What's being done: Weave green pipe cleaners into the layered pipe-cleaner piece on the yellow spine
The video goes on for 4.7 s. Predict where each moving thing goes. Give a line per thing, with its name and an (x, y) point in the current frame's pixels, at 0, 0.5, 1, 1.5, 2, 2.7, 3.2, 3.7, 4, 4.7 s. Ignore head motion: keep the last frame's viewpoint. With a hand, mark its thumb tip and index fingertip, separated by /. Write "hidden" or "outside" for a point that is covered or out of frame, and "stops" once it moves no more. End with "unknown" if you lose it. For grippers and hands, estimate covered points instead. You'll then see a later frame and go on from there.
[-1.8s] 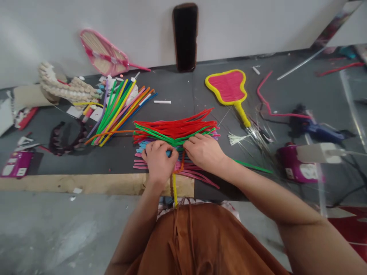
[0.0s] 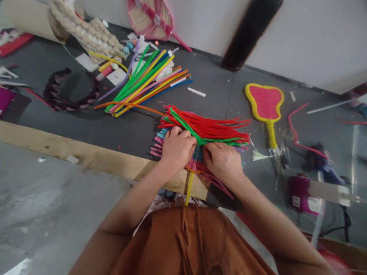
left hand: (195, 144)/(193, 148) (192, 142)/(192, 146) (192, 142)/(193, 146) (192, 150)/(190, 153) (189, 151)/(192, 150) (190, 142)/(190, 147) (191, 142)/(190, 147) (193, 145)/(194, 147) stops
right hand: (206, 149)/(207, 153) (207, 152)/(206, 155) (205, 150)/(205, 153) (203, 149)/(203, 151) (204, 150)/(204, 152) (203, 148)/(203, 151) (213, 153)/(212, 155) (208, 150)/(207, 153) (209, 150)/(204, 152) (204, 148)/(203, 150)

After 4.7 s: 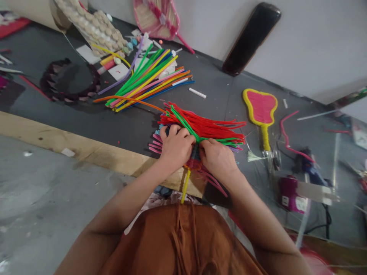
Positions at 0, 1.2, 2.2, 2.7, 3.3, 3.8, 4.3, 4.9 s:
layered pipe-cleaner piece on yellow spine: (197, 143) (196, 144) (195, 145) (194, 145) (194, 145) (194, 146) (192, 146) (189, 142)
left hand: (191, 144)/(192, 147) (189, 143)/(190, 148) (188, 145)/(189, 148) (189, 146)/(186, 150) (186, 141)/(183, 148) (184, 141)/(183, 145) (178, 139)/(184, 142) (184, 153)/(182, 151)
right hand: (203, 148)/(201, 150) (212, 158)/(211, 159) (207, 152)/(207, 154) (204, 152)/(202, 153) (202, 152)/(198, 152) (200, 151)/(198, 150) (213, 157)/(209, 155) (188, 145)/(189, 146)

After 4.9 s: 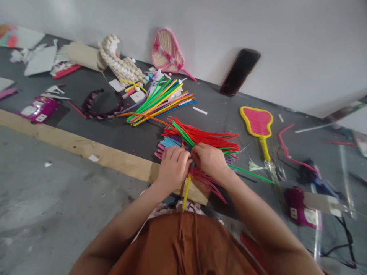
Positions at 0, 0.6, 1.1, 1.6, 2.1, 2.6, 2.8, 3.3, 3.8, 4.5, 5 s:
green pipe cleaner: (250, 173) (250, 173) (213, 143) (201, 153) (200, 152) (200, 152) (199, 154) (199, 153) (199, 152) (192, 149) (194, 150)
green pipe cleaner: hidden hidden hidden hidden hidden hidden hidden (309, 165) (309, 165) (344, 172) (268, 122)
green pipe cleaner: hidden hidden hidden hidden hidden hidden hidden (313, 171) (313, 171) (346, 189) (263, 145)
left hand: (190, 159)/(188, 158) (194, 177)/(194, 166) (187, 162)/(188, 159) (183, 147)/(180, 148) (190, 151)/(192, 148) (191, 150)/(191, 151) (191, 150)/(191, 151) (193, 152)/(192, 152) (190, 147)/(188, 150) (192, 147)/(190, 149) (190, 150)/(191, 150)
right hand: (193, 153)/(194, 155) (182, 142)/(182, 145) (223, 129)/(219, 129) (230, 159)/(232, 156) (238, 157)/(232, 153) (216, 152)/(212, 149) (213, 157)/(212, 156) (204, 152)/(201, 153) (205, 150)/(203, 152) (289, 158)/(278, 150) (278, 129)/(270, 131)

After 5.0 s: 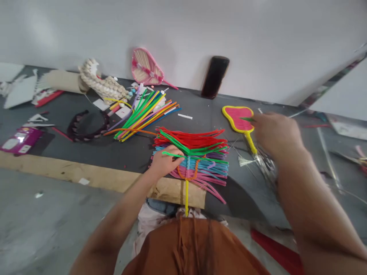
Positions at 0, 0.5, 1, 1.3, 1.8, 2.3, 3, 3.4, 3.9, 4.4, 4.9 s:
green pipe cleaner: (186, 156) (188, 157) (186, 156) (187, 155) (191, 155) (191, 155) (192, 154) (192, 152) (189, 150) (189, 149) (188, 147)
green pipe cleaner: (248, 119) (182, 112) stops
green pipe cleaner: (250, 142) (207, 126) stops
left hand: (182, 157)/(182, 157) (185, 156)/(184, 158) (186, 158)/(186, 158) (185, 157)/(185, 158) (186, 157)/(186, 159) (186, 156)/(186, 158) (187, 155)/(187, 156) stops
right hand: (256, 125)/(250, 128) (204, 152)/(200, 153) (202, 156)/(201, 159) (203, 153)/(201, 155) (207, 156)/(204, 150) (194, 156)/(194, 159) (196, 154)/(196, 157) (196, 153)/(194, 155) (193, 152)/(194, 154) (194, 153)/(192, 154) (194, 154)/(191, 155)

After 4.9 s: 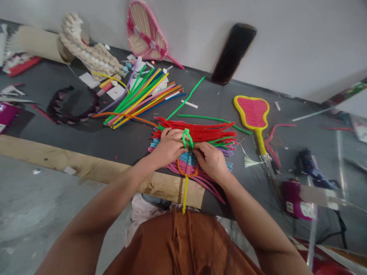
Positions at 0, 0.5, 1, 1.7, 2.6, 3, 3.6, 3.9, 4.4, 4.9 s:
green pipe cleaner: (189, 141) (192, 141) (188, 136) (189, 135) (190, 134) (191, 133) (189, 136) (192, 140) (194, 142) (191, 141)
right hand: (195, 150)/(192, 150) (195, 149)/(192, 149) (193, 145)/(190, 146) (230, 151)/(224, 149) (322, 86)/(316, 88) (215, 146)/(211, 143) (192, 148)/(192, 147) (196, 149)/(193, 150) stops

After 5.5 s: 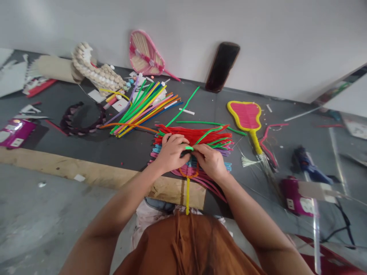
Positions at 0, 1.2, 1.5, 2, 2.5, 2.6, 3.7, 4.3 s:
right hand: (194, 151)/(189, 149) (195, 151)/(193, 154) (196, 151)/(195, 154) (196, 152)/(193, 154) (196, 150)/(195, 153) (196, 150)/(195, 154) (195, 150)/(191, 152) (197, 154)/(194, 156)

